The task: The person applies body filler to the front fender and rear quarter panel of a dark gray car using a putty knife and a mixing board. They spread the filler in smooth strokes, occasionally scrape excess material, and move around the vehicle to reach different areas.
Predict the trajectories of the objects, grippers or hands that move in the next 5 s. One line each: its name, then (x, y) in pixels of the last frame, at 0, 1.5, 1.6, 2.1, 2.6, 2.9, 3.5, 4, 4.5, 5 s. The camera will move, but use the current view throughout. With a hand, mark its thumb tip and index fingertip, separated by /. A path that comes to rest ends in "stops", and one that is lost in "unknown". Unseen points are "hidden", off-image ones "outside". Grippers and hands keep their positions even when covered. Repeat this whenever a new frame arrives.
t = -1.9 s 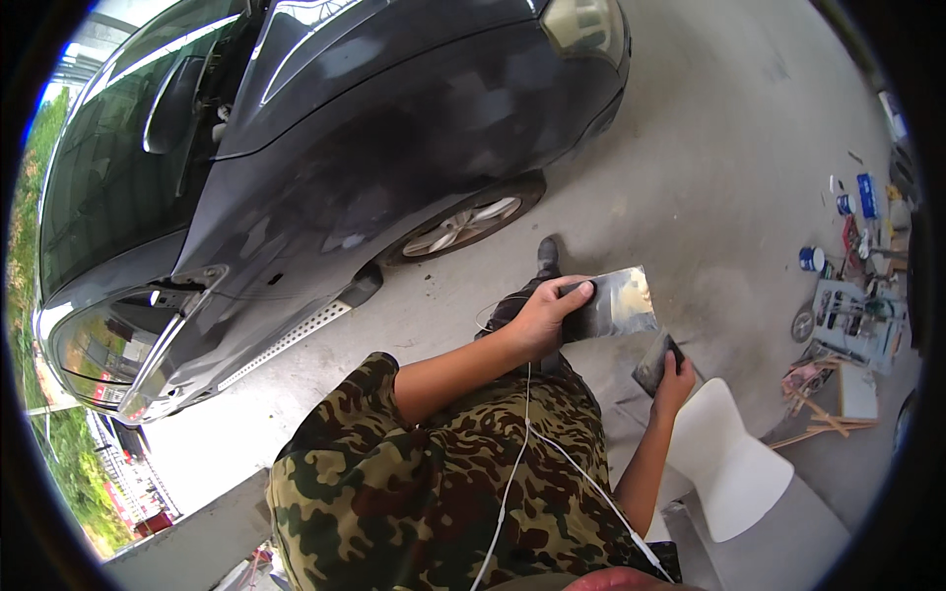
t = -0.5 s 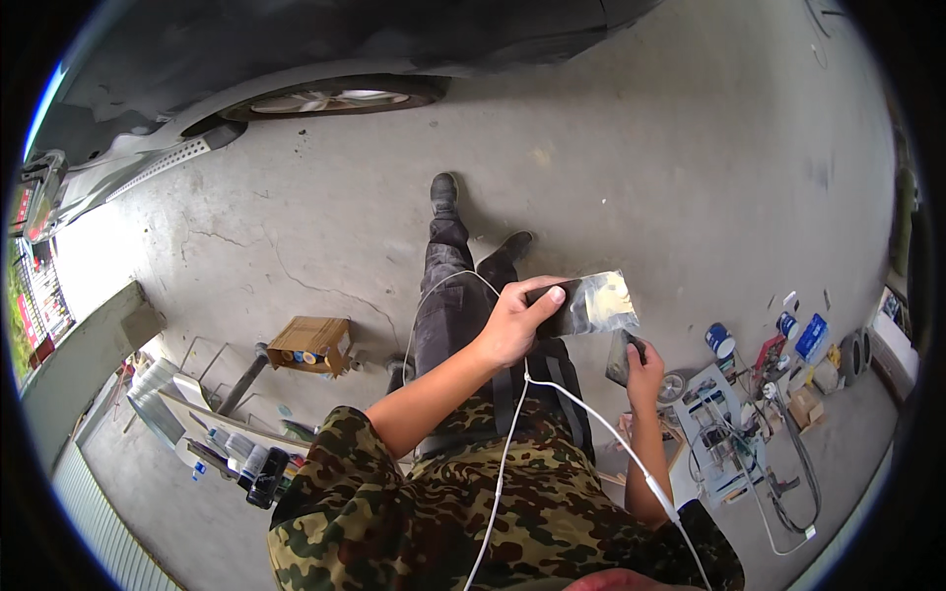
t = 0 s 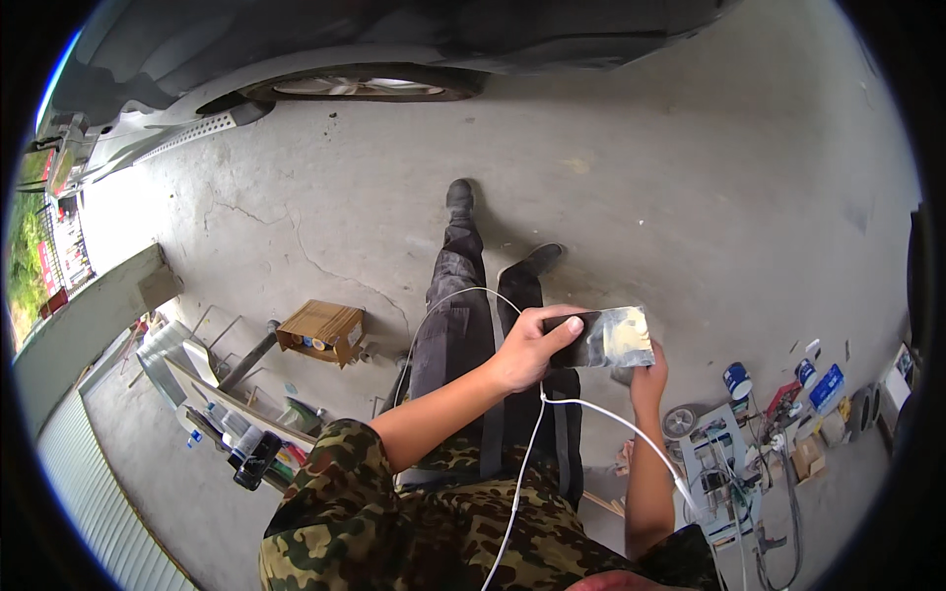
large metal mixing blade with filler: (606, 338) (319, 146) (289, 136) (265, 186) (280, 187) (286, 189) (290, 186) (292, 174) (421, 178) (617, 190)
small metal putty knife: (622, 375) (317, 155) (364, 156) (444, 40) (449, 56) (400, 42) (419, 52) (415, 113) (538, 203) (646, 247)
left hand: (578, 322)/(595, 322) (288, 164)/(308, 139) (260, 155)/(280, 132) (232, 194)/(250, 189) (247, 192)/(262, 182) (252, 191)/(274, 183) (255, 188)/(277, 178) (255, 175)/(277, 166) (395, 158)/(411, 158) (615, 166)/(609, 167)
right hand: (638, 348)/(640, 337) (332, 178)/(328, 158) (376, 165)/(388, 143) (440, 72)/(447, 52) (448, 85)/(452, 64) (410, 79)/(409, 54) (420, 86)/(424, 66) (413, 138)/(418, 123) (545, 207)/(549, 199) (656, 252)/(654, 247)

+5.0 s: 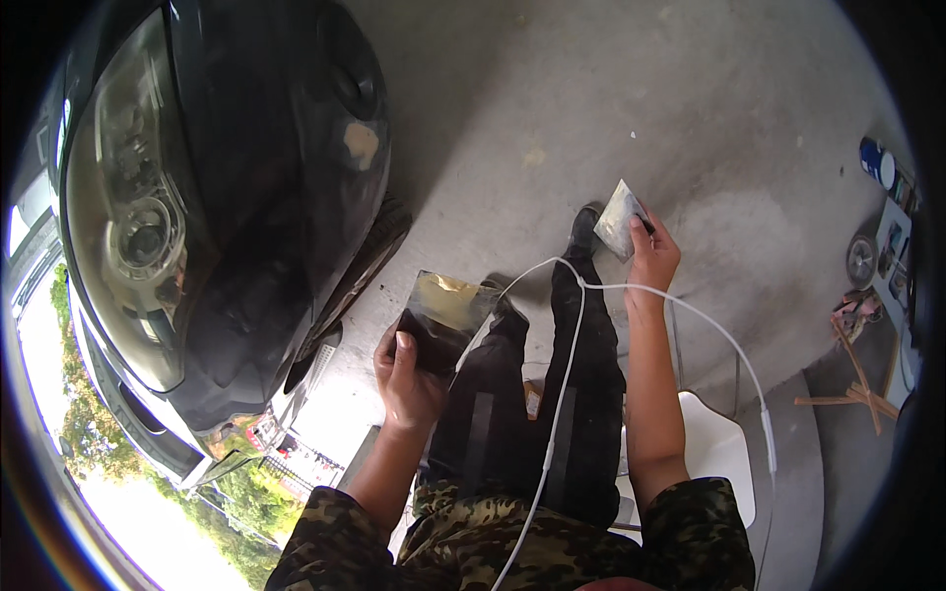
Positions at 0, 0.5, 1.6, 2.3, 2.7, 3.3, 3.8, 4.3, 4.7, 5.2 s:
large metal mixing blade with filler: (445, 319) (372, 251) hidden outside outside hidden hidden hidden (39, 354) (57, 363)
small metal putty knife: (622, 220) (581, 156) hidden hidden hidden hidden hidden hidden hidden (55, 153)
left hand: (401, 333)/(423, 309) (320, 270)/(353, 238) unknown
right hand: (634, 218)/(635, 204) (595, 156)/(594, 139) unknown

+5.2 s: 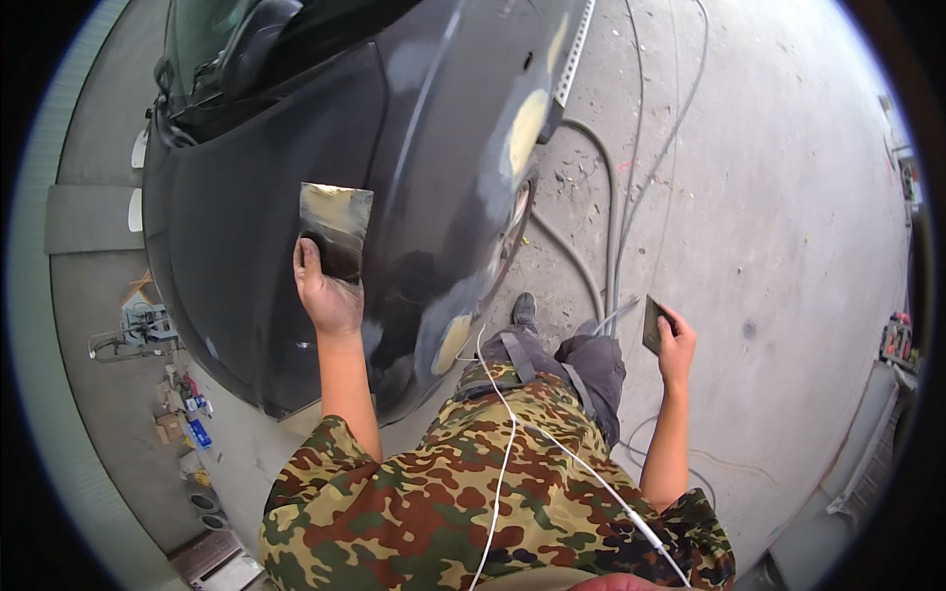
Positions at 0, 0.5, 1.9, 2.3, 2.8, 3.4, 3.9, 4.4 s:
large metal mixing blade with filler: (334, 230) (402, 204) (452, 251) (480, 200) (428, 215) (432, 219) (436, 214) (421, 219)
small metal putty knife: (655, 325) (692, 318) (627, 289) (578, 231) (507, 174) (502, 184) (507, 170) (519, 161)
left hand: (301, 236)/(315, 217) (372, 219)/(380, 200) (441, 240)/(449, 234) (475, 191)/(487, 192) (419, 207)/(434, 198) (426, 208)/(432, 196) (428, 208)/(441, 200) (411, 209)/(424, 203)
right hand: (663, 319)/(661, 306) (699, 312)/(698, 300) (636, 282)/(633, 278) (594, 230)/(591, 227) (512, 181)/(505, 174) (507, 194)/(502, 188) (510, 181)/(505, 174) (520, 172)/(520, 164)

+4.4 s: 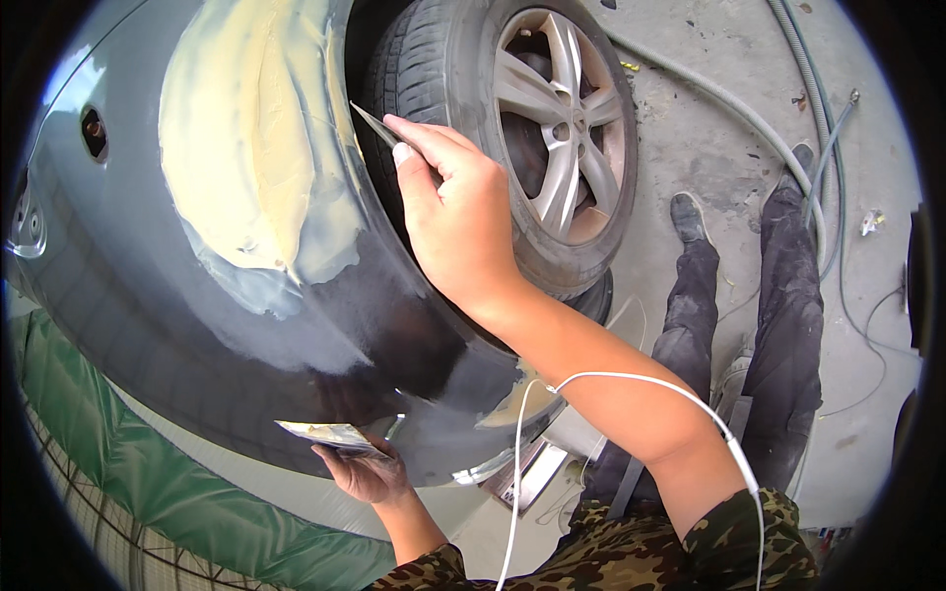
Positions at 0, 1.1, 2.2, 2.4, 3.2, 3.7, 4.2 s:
large metal mixing blade with filler: (333, 439) (332, 436) (382, 317) (300, 356) (296, 392) stops
small metal putty knife: (378, 129) (385, 145) (491, 240) (452, 139) (359, 126) (369, 116) (369, 178)
left hand: (310, 450)/(317, 425) (310, 450)/(313, 421) (350, 394)/(339, 327) (275, 410)/(272, 365) (276, 437)/(263, 387) stops
right hand: (407, 149)/(398, 120) (427, 183)/(416, 149) (628, 306)/(584, 239) (501, 145)/(479, 110) (397, 156)/(386, 127) (412, 149)/(399, 123) (413, 216)/(390, 181)

